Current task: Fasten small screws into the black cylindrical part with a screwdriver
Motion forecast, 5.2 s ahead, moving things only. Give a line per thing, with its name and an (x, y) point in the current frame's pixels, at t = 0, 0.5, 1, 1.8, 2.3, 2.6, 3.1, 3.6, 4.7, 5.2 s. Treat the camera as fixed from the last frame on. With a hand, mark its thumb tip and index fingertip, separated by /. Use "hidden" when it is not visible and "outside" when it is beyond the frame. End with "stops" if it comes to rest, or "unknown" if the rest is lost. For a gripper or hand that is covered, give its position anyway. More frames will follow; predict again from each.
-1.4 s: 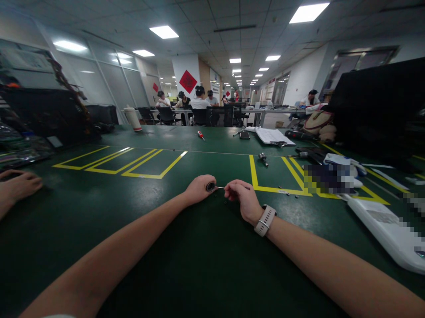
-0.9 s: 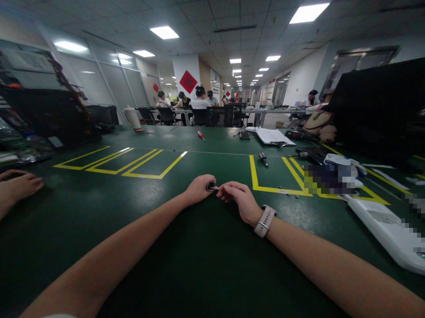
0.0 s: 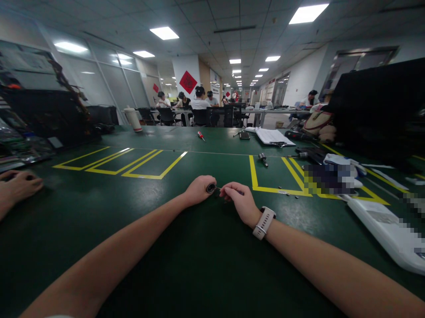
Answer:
black cylindrical part with silver rim: (210, 188) (210, 187) (211, 189) (211, 189) (211, 188) (211, 188) (210, 187) (200, 172) (200, 198) (206, 202)
purple-handled screwdriver: (227, 191) (227, 189) (228, 189) (228, 190) (227, 190) (229, 188) (231, 186) (214, 198) (257, 215) (257, 215)
left hand: (214, 189)/(214, 190) (214, 188)/(213, 190) (213, 190)/(214, 191) (212, 188)/(213, 191) (212, 189)/(213, 190) (211, 189)/(213, 190) (212, 186)/(211, 188) (208, 171)/(202, 172) (203, 200)/(204, 189) (208, 209)/(211, 192)
right hand: (225, 189)/(220, 194) (228, 186)/(224, 190) (227, 187)/(224, 191) (227, 188)/(222, 193) (229, 188)/(225, 192) (231, 187)/(227, 192) (232, 185)/(229, 190) (209, 204)/(204, 197) (253, 200)/(253, 217) (251, 202)/(252, 218)

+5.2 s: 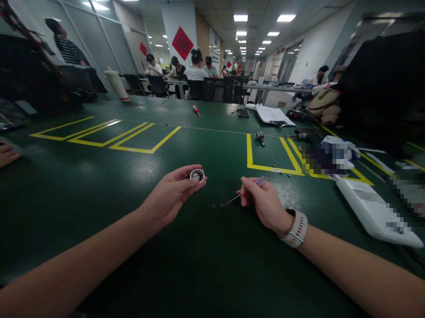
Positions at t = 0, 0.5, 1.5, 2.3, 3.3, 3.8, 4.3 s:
black cylindrical part with silver rim: (197, 176) (199, 180) (204, 193) (203, 173) (211, 189) (207, 194) (201, 179)
purple-handled screwdriver: (247, 190) (243, 209) (233, 224) (247, 192) (237, 218) (234, 222) (244, 207)
left hand: (198, 182)/(202, 166) (204, 186)/(206, 171) (209, 191)/(215, 184) (204, 177)/(205, 169) (214, 195)/(214, 181) (213, 193)/(213, 185) (208, 186)/(204, 173)
right hand: (243, 178)/(242, 192) (231, 206)/(232, 215) (223, 223)/(216, 218) (241, 183)/(238, 195) (228, 216)/(220, 212) (225, 220)/(217, 216) (234, 206)/(226, 208)

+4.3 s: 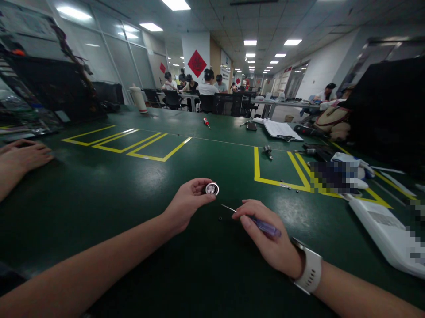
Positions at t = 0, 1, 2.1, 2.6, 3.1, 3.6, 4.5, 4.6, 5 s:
black cylindrical part with silver rim: (211, 189) (215, 190) (219, 206) (218, 205) (216, 203) (209, 171) (212, 178) stops
purple-handled screwdriver: (253, 221) (244, 233) (246, 234) (246, 234) (245, 233) (247, 195) (231, 187) (231, 187) (233, 183)
left hand: (218, 197)/(214, 184) (218, 195)/(215, 181) (221, 205)/(225, 198) (221, 203)/(226, 196) (219, 200)/(222, 196) (214, 178)/(213, 165) (218, 179)/(214, 180) stops
right hand: (243, 218)/(235, 220) (235, 232)/(231, 235) (236, 233)/(228, 227) (235, 231)/(227, 228) (235, 232)/(226, 227) (236, 192)/(234, 193) (224, 185)/(219, 184) (224, 185)/(219, 185) (229, 180)/(223, 181)

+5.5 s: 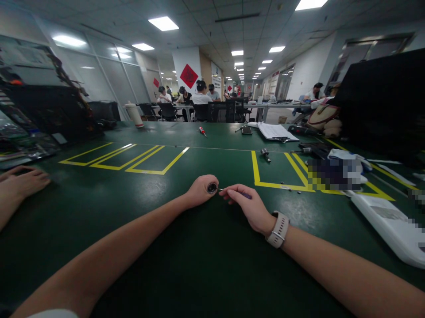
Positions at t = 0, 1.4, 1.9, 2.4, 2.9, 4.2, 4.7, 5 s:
right hand: (228, 191)/(223, 193) (227, 192)/(222, 193) (226, 194)/(220, 194) (230, 189)/(225, 191) (229, 190)/(224, 192) (229, 190)/(225, 193) (233, 190)/(230, 195) (235, 191)/(233, 196)

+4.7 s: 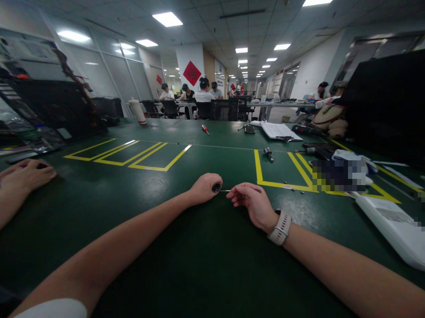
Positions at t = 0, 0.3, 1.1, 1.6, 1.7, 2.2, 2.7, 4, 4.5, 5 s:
right hand: (236, 188)/(233, 192) (237, 189)/(235, 194) (231, 190)/(225, 193) (232, 188)/(228, 191) (234, 187)/(228, 190) (232, 188)/(227, 190) (229, 191)/(224, 193) (233, 187)/(227, 188) stops

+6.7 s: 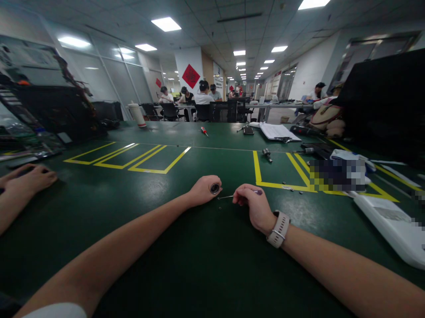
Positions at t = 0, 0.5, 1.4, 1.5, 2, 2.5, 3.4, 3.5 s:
purple-handled screwdriver: (240, 195) (243, 197) (240, 198) (238, 199) (231, 200) (236, 197) (236, 192) (236, 191)
right hand: (237, 191)/(235, 198) (233, 188)/(235, 201) (229, 193)/(228, 196) (227, 196)/(225, 198) (223, 203)/(217, 196) (227, 195)/(220, 194) (233, 191)/(226, 192) (233, 191)/(227, 192)

